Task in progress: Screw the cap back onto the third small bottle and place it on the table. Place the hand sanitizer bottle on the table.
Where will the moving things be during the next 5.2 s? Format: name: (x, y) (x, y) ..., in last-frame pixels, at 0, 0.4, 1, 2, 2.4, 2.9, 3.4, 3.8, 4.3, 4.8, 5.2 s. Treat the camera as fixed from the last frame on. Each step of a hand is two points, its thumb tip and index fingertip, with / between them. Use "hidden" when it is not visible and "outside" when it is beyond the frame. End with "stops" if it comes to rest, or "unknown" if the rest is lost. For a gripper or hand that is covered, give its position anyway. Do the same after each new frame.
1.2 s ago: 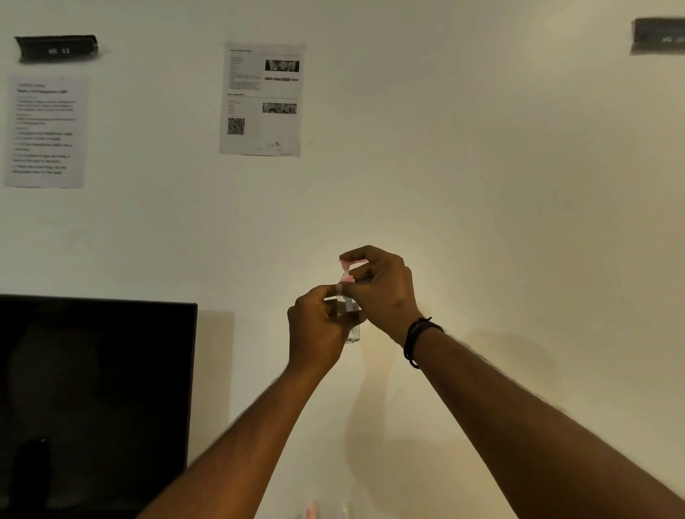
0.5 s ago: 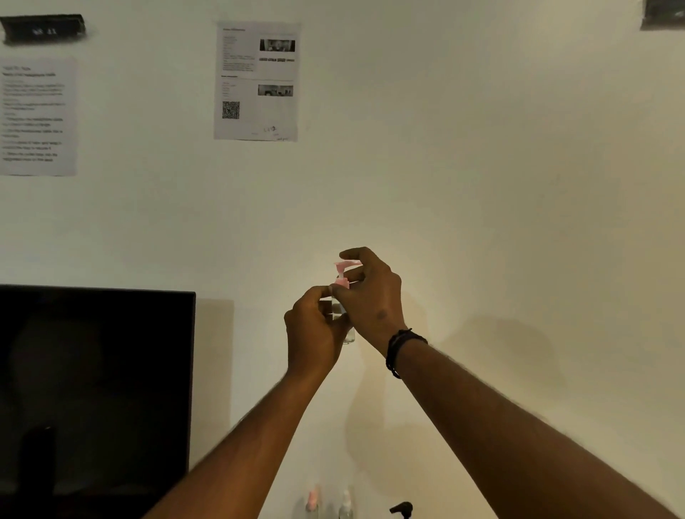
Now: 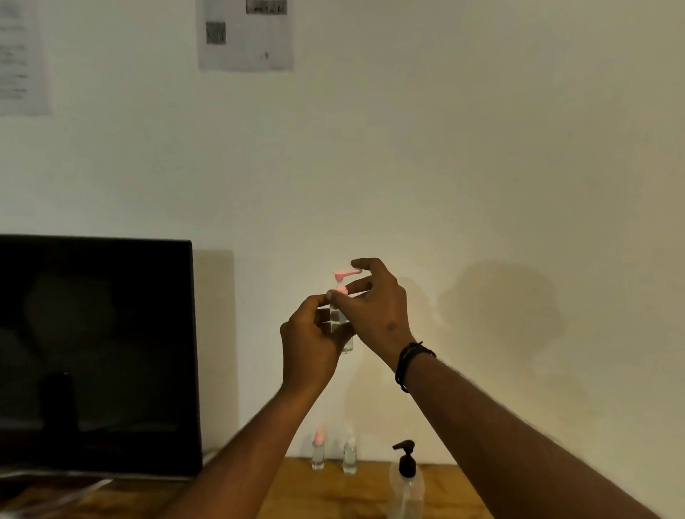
small clear bottle with pink pump: (341, 311) (331, 405) (308, 493) (285, 448) stops
large sanitizer bottle with black pump: (407, 492) (407, 492) (407, 492) (407, 492) (407, 492) (407, 492) (407, 492) (413, 504) (406, 487) (396, 451) (397, 440)
left hand: (356, 320)/(339, 301) (343, 418)/(331, 397) (308, 500)/(305, 481) (279, 460)/(277, 450) (277, 459)/(273, 454) (314, 451)/(312, 454) (379, 489)/(378, 487) (383, 510)/(387, 512) (389, 512)/(388, 502) (390, 479)/(385, 467) (394, 462)/(384, 451)
right hand: (330, 290)/(350, 264) (323, 393)/(332, 380) (304, 489)/(305, 477) (281, 446)/(284, 440) (280, 446)/(289, 437) (319, 440)/(316, 445) outside outside/(409, 510) (420, 509)/(416, 502) (409, 480)/(413, 470) (410, 465)/(414, 456)

